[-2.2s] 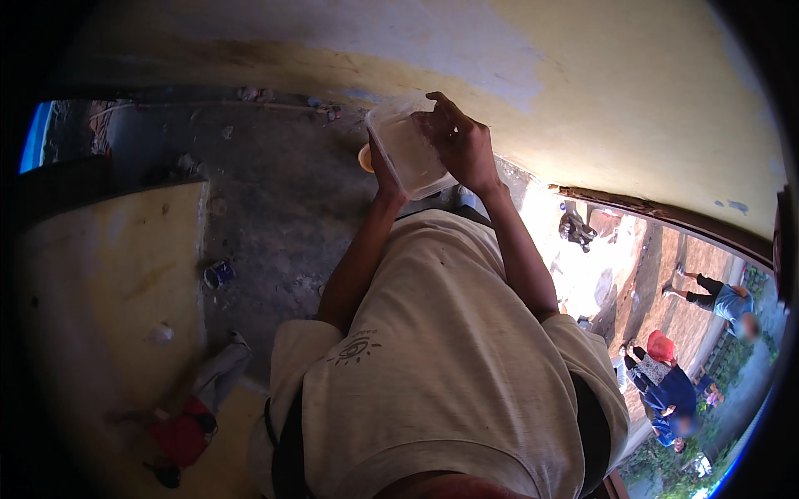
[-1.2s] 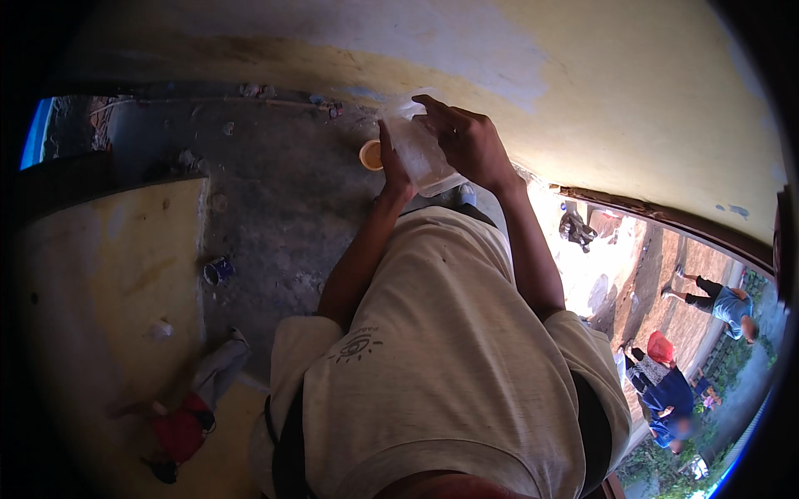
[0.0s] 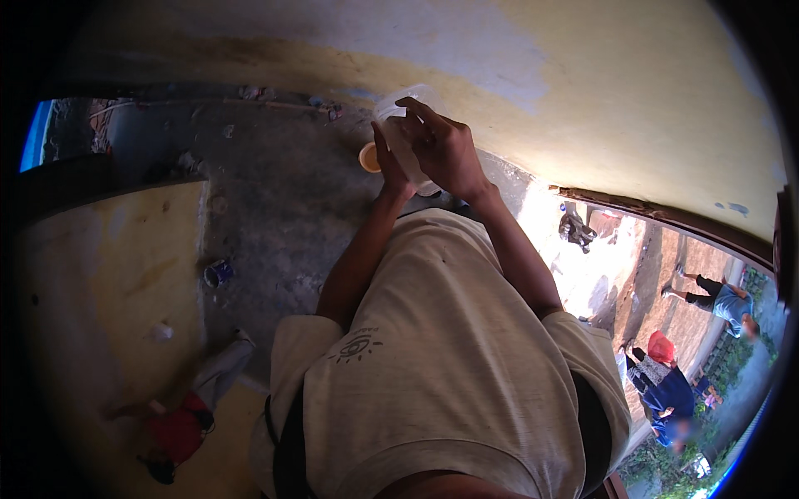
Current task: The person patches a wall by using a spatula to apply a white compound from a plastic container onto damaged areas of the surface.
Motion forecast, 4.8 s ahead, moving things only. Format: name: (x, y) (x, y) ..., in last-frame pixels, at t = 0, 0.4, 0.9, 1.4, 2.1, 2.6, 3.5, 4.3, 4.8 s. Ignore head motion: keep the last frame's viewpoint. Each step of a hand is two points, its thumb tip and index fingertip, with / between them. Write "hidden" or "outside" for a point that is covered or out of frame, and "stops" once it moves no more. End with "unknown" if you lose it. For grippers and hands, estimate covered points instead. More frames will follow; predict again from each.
clear plastic container of white compound: (409, 140) (411, 141) (417, 142) (417, 144) (418, 142) (420, 146) stops
red plastic spatula: (413, 130) (426, 123) (430, 131) (429, 130) (426, 130) (430, 128) (427, 137) (447, 128) (441, 129)
left hand: (368, 129)/(407, 113) (381, 125)/(413, 106) (377, 127)/(414, 110) (378, 127)/(415, 113) (378, 127)/(414, 110) (380, 129)/(415, 112) (384, 130)/(418, 116) stops
right hand: (416, 132)/(409, 106) (444, 133)/(450, 105) (443, 148)/(439, 131) (440, 142)/(431, 122) (444, 139)/(436, 121) (447, 138)/(437, 120) (442, 148)/(431, 131) (458, 136)/(447, 113) (451, 146)/(443, 123)

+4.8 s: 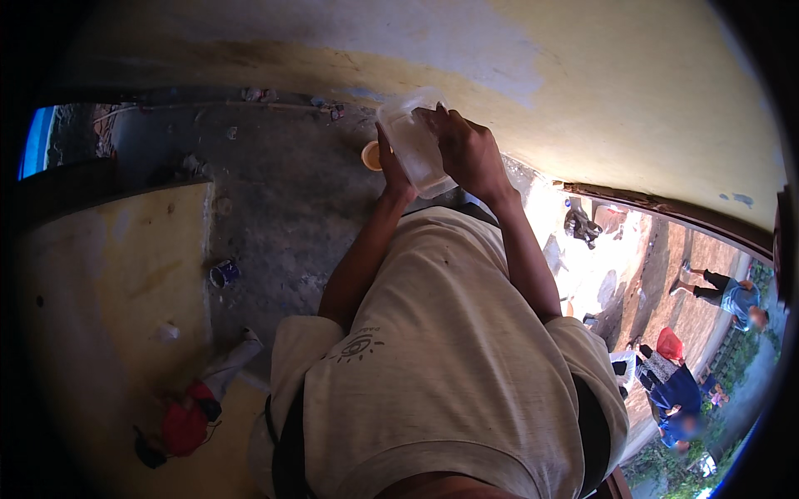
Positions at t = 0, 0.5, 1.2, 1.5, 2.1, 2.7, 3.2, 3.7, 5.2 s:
clear plastic container of white compound: (418, 143) (419, 141) (427, 143) (427, 145) (430, 142) (427, 140) (423, 143) (426, 144) (437, 129)
red plastic spatula: (432, 124) (428, 129) (436, 125) (435, 130) (445, 127) (440, 118) (432, 127) (436, 125) (447, 110)
left hand: (376, 127)/(417, 112) (379, 125)/(418, 112) (383, 125)/(423, 112) (386, 128)/(424, 114) (385, 123)/(426, 110) (382, 124)/(420, 107) (380, 127)/(418, 113) (384, 127)/(422, 113) (395, 107)/(437, 93)
right hand: (443, 140)/(434, 117) (442, 141)/(428, 124) (452, 139)/(439, 117) (448, 144)/(438, 121) (454, 142)/(441, 119) (452, 136)/(440, 113) (442, 142)/(434, 124) (448, 141)/(441, 124) (455, 117)/(446, 94)

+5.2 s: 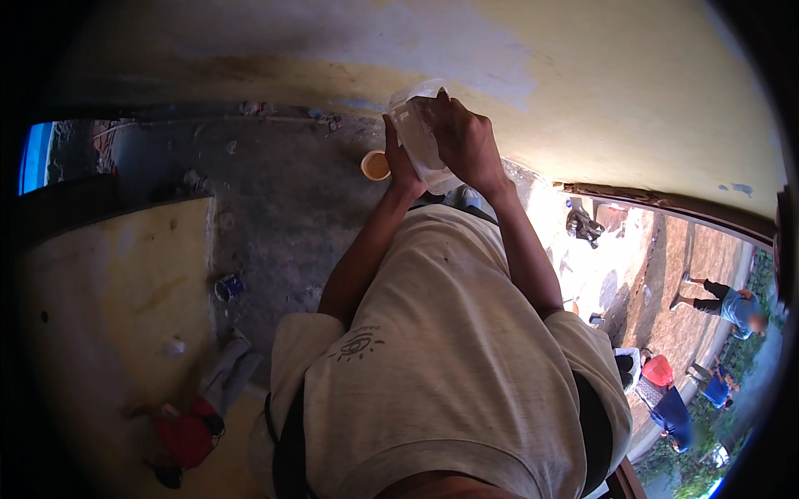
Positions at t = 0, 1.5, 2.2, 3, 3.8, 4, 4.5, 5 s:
red plastic spatula: (432, 119) (431, 132) (423, 133) (513, 131) (510, 124) (508, 102) (534, 115) (547, 75)
left hand: (381, 118)/(424, 102) (396, 122)/(434, 116) (376, 122)/(420, 109) (392, 116)/(430, 111) (402, 115)/(432, 106) (393, 118)/(423, 106) (386, 127)/(420, 118) (377, 125)/(413, 116)
right hand: (441, 125)/(430, 103) (440, 129)/(441, 104) (433, 139)/(431, 118) (520, 136)/(512, 130) (515, 130)/(508, 127) (517, 106)/(510, 102) (540, 125)/(534, 123) (566, 85)/(559, 80)

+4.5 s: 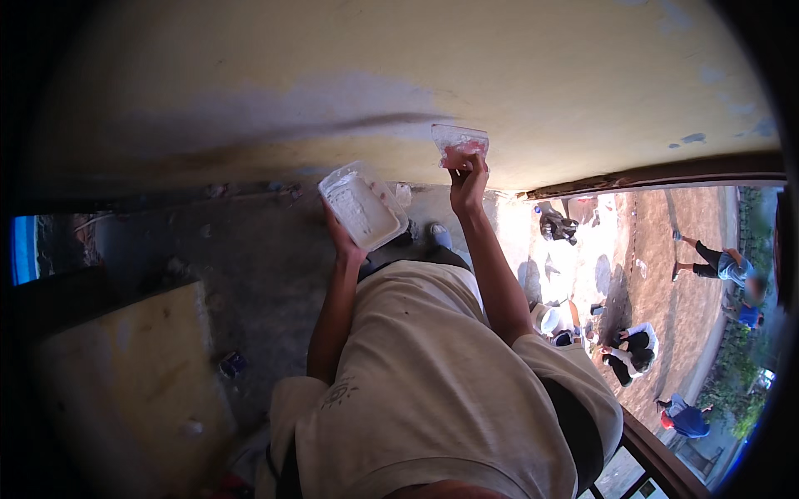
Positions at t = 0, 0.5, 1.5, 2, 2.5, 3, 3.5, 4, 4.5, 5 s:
clear plastic container of white compound: (362, 207) (351, 210) (376, 205) (375, 210) (359, 219) (354, 216) (348, 232) (365, 214) (358, 209) (365, 204)
red plastic spatula: (461, 146) (457, 105) (485, 128) (448, 108) (437, 164) (490, 100) (433, 158) (511, 110) (437, 150) (499, 126)
left hand: (323, 200)/(354, 181) (314, 200)/(345, 182) (338, 195)/(369, 177) (341, 212)/(365, 184) (329, 216)/(354, 192) (319, 208)/(352, 190) (322, 221)/(353, 204) (334, 207)/(364, 188) (329, 204)/(357, 183) (331, 195)/(361, 176)
right hand: (469, 154)/(462, 153) (479, 109)/(470, 105) (496, 140)/(486, 133) (470, 109)/(455, 107) (441, 165)/(433, 166) (510, 110)/(501, 106) (442, 155)/(439, 156) (517, 127)/(507, 116) (449, 148)/(444, 148) (513, 143)/(500, 127)

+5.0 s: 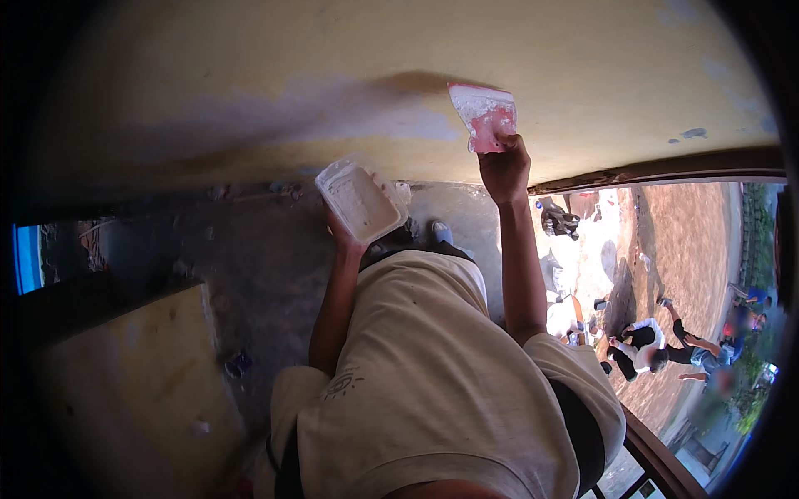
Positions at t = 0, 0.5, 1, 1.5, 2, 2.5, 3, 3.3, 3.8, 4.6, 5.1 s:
clear plastic container of white compound: (361, 200) (360, 197) (361, 198) (360, 194) (352, 197) (352, 194) (326, 233) (316, 246) (333, 229) (344, 225) (345, 214)
red plastic spatula: (486, 119) (427, 134) (443, 146) (440, 122) (432, 158) (442, 106) (424, 165) (424, 151) (472, 92) (445, 147) (433, 171)
left hand: (328, 192)/(357, 173) (328, 186)/(359, 169) (329, 188)/(359, 170) (327, 183)/(359, 164) (320, 193)/(346, 175) (318, 189)/(348, 168) (298, 227)/(327, 209) (288, 240)/(312, 222) (301, 222)/(331, 203) (304, 214)/(338, 189) (307, 216)/(336, 189)
right hand: (500, 134)/(487, 119) (444, 135)/(437, 136) (459, 154)/(454, 156) (460, 123)/(454, 123) (442, 158)/(438, 161) (462, 108)/(452, 108) (433, 165)/(429, 162) (434, 152)/(431, 152) (479, 112)/(470, 110) (481, 156)/(471, 136) (442, 173)/(434, 171)

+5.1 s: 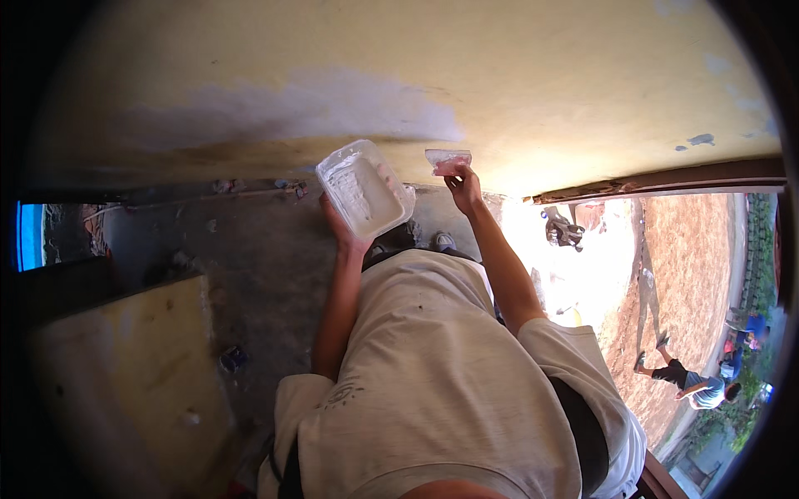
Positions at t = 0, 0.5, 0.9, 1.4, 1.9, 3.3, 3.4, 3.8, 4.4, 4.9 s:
clear plastic container of white compound: (363, 190) (358, 196) (361, 195) (329, 222) (358, 217) (486, 194) (488, 195) (488, 195) (475, 195) (437, 206)
red plastic spatula: (448, 162) (472, 117) (460, 161) (441, 149) (453, 159) (515, 191) (511, 192) (538, 193) (523, 210) (517, 200)
left hand: (326, 189)/(356, 166) (325, 184)/(361, 165) (331, 183)/(363, 168) (304, 219)/(334, 206) (327, 200)/(368, 188) (454, 177)/(487, 165) (458, 180)/(488, 170) (456, 180)/(490, 171) (447, 187)/(475, 176) (408, 200)/(434, 183)
right hand: (457, 165)/(449, 162) (496, 122)/(490, 123) (473, 165)/(468, 160) (457, 150)/(451, 150) (481, 168)/(467, 149) (520, 187)/(527, 183) (515, 186)/(522, 182) (553, 196)/(544, 192) (539, 227)/(535, 220) (533, 216)/(528, 186)

